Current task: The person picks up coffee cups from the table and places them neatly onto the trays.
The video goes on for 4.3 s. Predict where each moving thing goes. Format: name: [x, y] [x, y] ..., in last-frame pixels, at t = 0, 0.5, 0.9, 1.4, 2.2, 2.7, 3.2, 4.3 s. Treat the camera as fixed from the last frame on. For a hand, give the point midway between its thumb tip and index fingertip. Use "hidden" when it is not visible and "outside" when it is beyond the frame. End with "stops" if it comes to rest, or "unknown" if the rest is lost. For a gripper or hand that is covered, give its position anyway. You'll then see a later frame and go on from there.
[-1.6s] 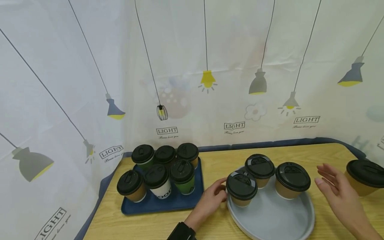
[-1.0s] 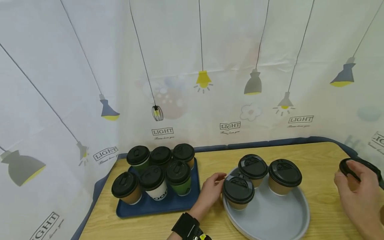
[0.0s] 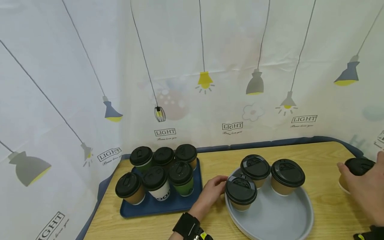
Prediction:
brown paper coffee cup with black lid: [355, 173] [354, 173] [352, 172] [346, 173] [336, 178] [326, 186] [312, 197] [297, 207]
right hand: [360, 156] [355, 158] [353, 160] [347, 161] [334, 163] [322, 173] [303, 185] [286, 198]

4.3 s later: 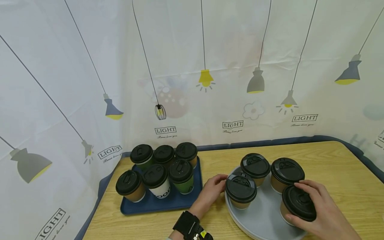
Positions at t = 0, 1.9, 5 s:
brown paper coffee cup with black lid: [296, 206] [289, 179] [289, 179]
right hand: [286, 196] [299, 175] [347, 169]

